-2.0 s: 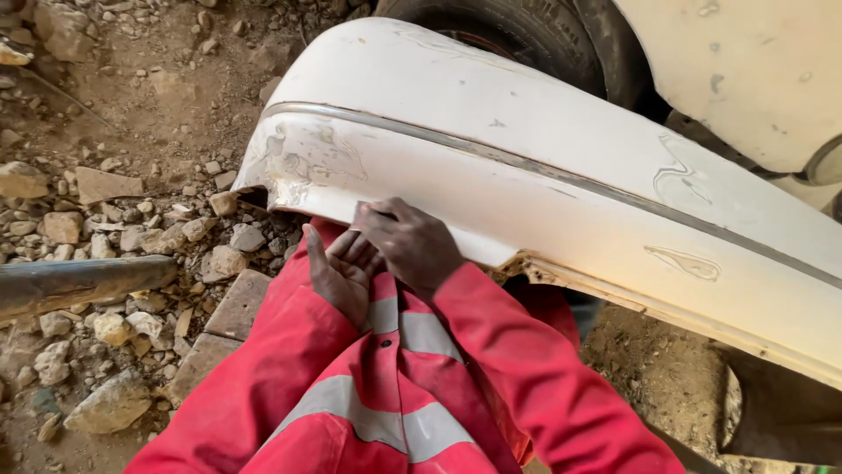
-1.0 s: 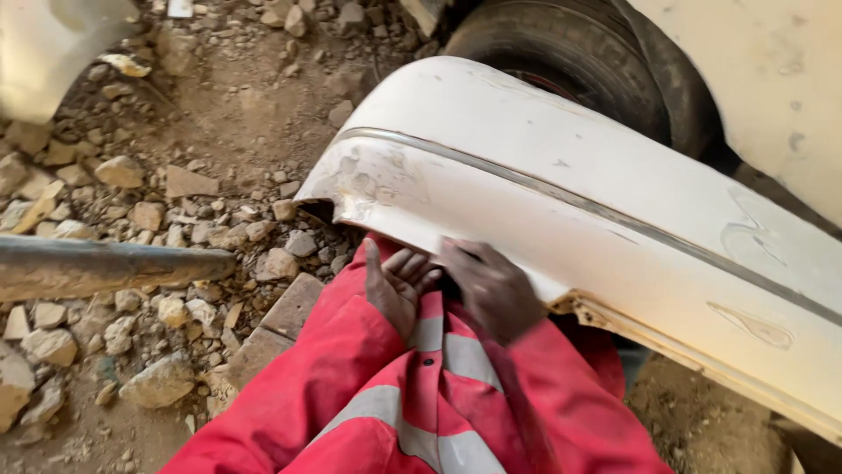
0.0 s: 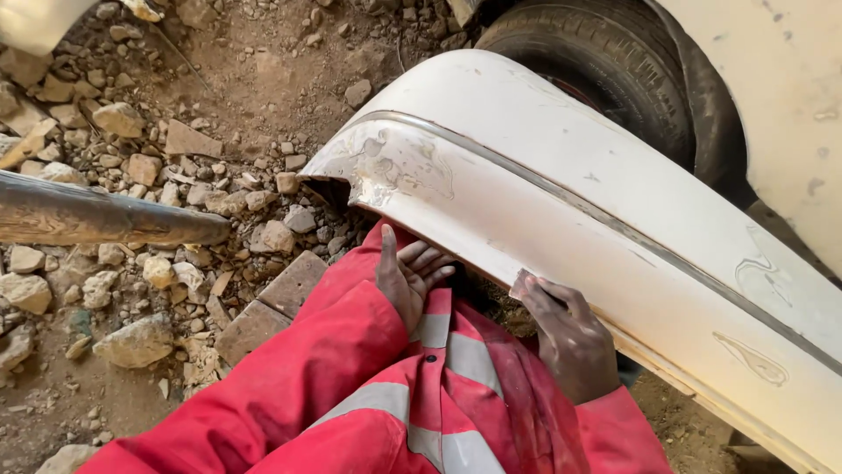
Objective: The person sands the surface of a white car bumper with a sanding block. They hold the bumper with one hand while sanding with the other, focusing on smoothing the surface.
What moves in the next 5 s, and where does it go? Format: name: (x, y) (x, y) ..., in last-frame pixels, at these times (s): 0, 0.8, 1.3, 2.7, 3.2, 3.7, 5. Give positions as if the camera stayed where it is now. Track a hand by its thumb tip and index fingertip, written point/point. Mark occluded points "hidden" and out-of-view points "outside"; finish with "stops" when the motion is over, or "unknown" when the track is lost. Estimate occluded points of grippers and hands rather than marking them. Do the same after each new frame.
small brown sanding block: (524, 284) (508, 280) (548, 304) (473, 261) (506, 287) (443, 240) (492, 263)
white car bumper: (599, 230) (618, 243) (620, 245) (562, 215) (581, 224) (588, 229) (590, 224)
left hand: (384, 227)/(436, 241) (407, 235)/(429, 227) (435, 242)/(446, 250) (417, 228)/(445, 239) stops
right hand: (542, 310)/(526, 293) (519, 302)/(511, 281) (567, 309)/(569, 286) (470, 270)/(465, 256) (507, 298)/(499, 278) (452, 247)/(439, 234) (487, 276)/(485, 259)

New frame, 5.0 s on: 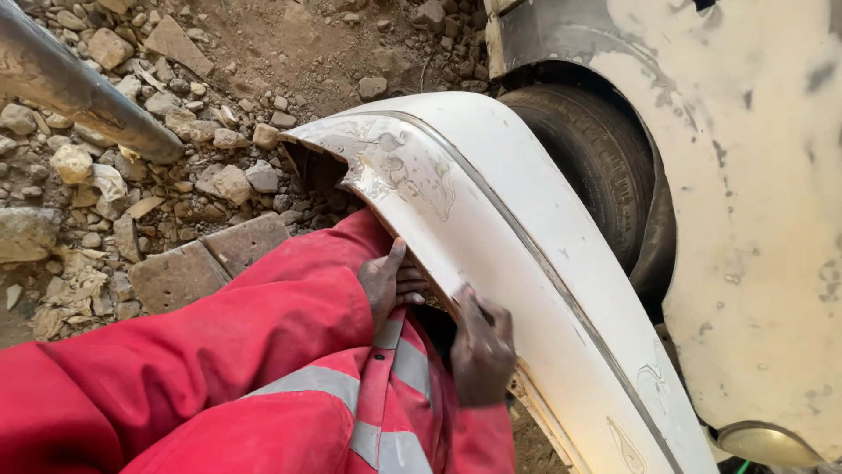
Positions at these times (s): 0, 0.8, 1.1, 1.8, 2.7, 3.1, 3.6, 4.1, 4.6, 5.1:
small brown sanding block: (464, 295) (477, 309) (423, 235) (467, 285) (481, 302) (412, 223) (480, 302) (455, 274) (460, 269) (480, 302)
white car bumper: (553, 292) (557, 294) (558, 293) (559, 292) (564, 299) (568, 306) (562, 299) (564, 310) (561, 314) (567, 317)
right hand: (455, 304)/(460, 289) (475, 323)/(479, 303) (431, 250)/(422, 229) (471, 298)/(466, 279) (482, 318)/(483, 304) (415, 239)/(410, 223) (481, 319)/(482, 295) (466, 300)/(454, 268) (466, 289)/(453, 271) (481, 322)/(473, 302)

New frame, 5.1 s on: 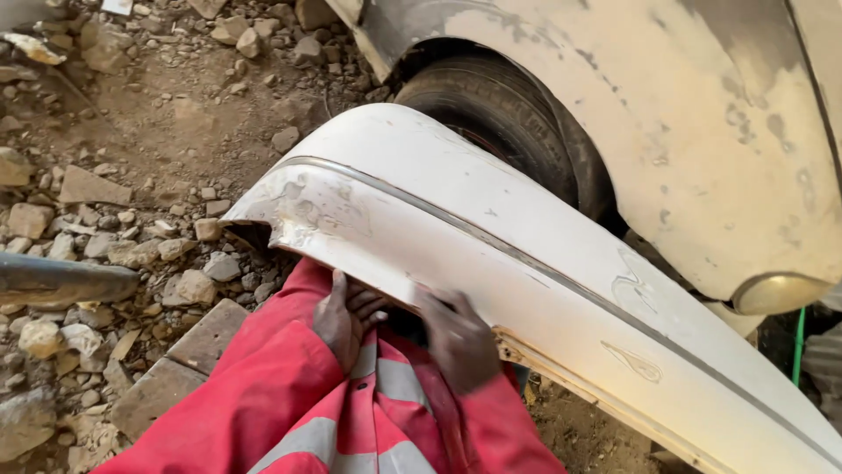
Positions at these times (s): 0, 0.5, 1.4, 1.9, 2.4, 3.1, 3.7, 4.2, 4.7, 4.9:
small brown sanding block: (421, 292) (370, 263) (381, 266) (434, 297) (354, 252) (443, 301) (359, 260) (409, 281) (333, 243) (404, 287)
right hand: (430, 310)/(414, 296) (379, 279)/(368, 270) (391, 282)/(376, 269) (450, 316)/(429, 300) (362, 268)/(353, 263) (457, 313)/(438, 294) (363, 275)/(354, 271) (422, 297)/(405, 283) (340, 256)/(336, 264) (415, 300)/(397, 285)

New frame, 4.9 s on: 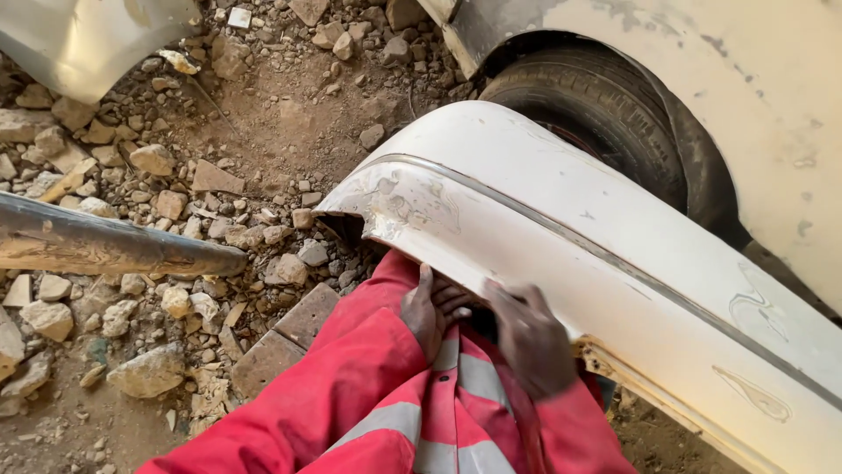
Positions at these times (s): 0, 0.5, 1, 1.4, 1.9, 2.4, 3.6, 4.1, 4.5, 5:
small brown sanding block: (491, 288) (431, 239) (486, 282) (488, 271) (463, 258) (495, 273) (465, 252) (485, 273) (517, 283) (537, 284)
right hand: (501, 301)/(484, 286) (430, 252)/(424, 249) (498, 299)/(481, 282) (491, 285)/(483, 271) (465, 276)/(457, 268) (515, 292)/(490, 269) (466, 270)/(457, 261) (492, 295)/(478, 274) (524, 298)/(513, 284) (546, 301)/(532, 279)

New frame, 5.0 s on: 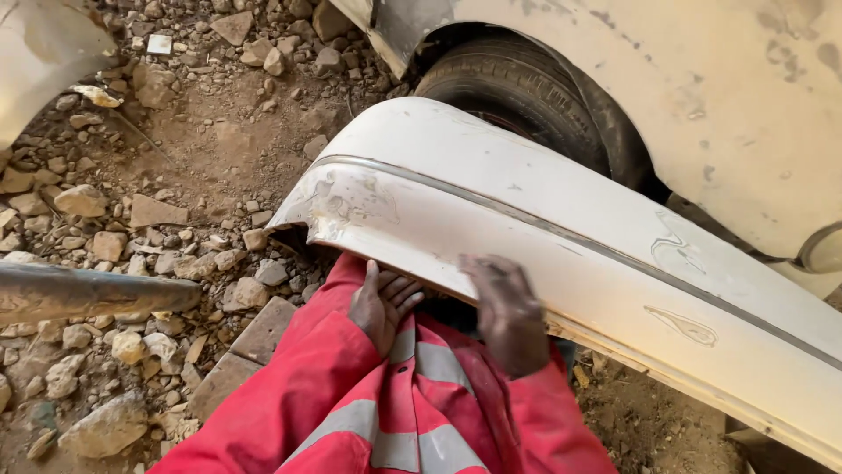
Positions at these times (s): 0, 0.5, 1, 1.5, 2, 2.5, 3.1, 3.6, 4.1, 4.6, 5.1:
small brown sanding block: (470, 265) (612, 237) (635, 230) (651, 239) (654, 240) (623, 237) (606, 235) stops
white car bumper: (546, 240) (549, 244) (575, 238) (585, 247) (592, 250) (554, 238) (540, 234) (533, 233) stops
left hand: (371, 261)/(403, 271) (544, 384)/(547, 315) (522, 379)/(539, 318) (518, 377)/(533, 313) (540, 387)/(543, 317) (469, 349)/(473, 288) (448, 319)/(438, 268) (421, 312)/(416, 270) (397, 293)/(404, 259) (387, 281)/(373, 241) (374, 262)/(328, 233)
right hand: (480, 280)/(464, 261) (623, 245)/(617, 232) (647, 247)/(639, 234) (659, 254)/(654, 239) (662, 255)/(657, 240) (636, 245)/(630, 237) (618, 242)/(615, 235) stops

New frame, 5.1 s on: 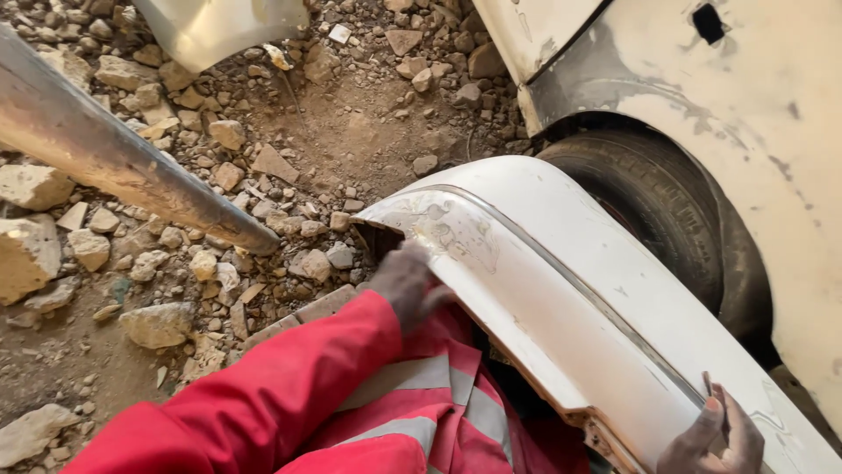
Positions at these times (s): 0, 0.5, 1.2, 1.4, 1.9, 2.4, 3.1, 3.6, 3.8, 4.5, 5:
small brown sanding block: (708, 383) (711, 383) (712, 383) (706, 380) (705, 378) (710, 382) (710, 381) (706, 416) (689, 407) (594, 389) (562, 379)
white car bumper: (629, 345) (634, 344) (639, 347) (635, 346) (638, 347) (638, 347) (645, 354) (638, 349) (646, 353) (658, 358) (650, 356)
left hand: (455, 298)/(426, 252) (435, 273)/(412, 235) (468, 342)/(476, 286) (435, 286)/(402, 239) (449, 306)/(434, 271) (501, 367)/(511, 317) (453, 316)/(447, 283) (513, 416)/(539, 364) (508, 413)/(535, 362) (510, 406)/(539, 361) (495, 361)/(463, 312)
right hand: (722, 398)/(721, 386) (727, 396)/(720, 387) (726, 398)/(725, 388) (725, 397)/(721, 387) (720, 396)/(719, 385) (727, 396)/(723, 386) (722, 399)/(721, 388) (726, 429)/(730, 418) (714, 428)/(716, 416) (593, 415)/(601, 396) (561, 395)/(562, 377)

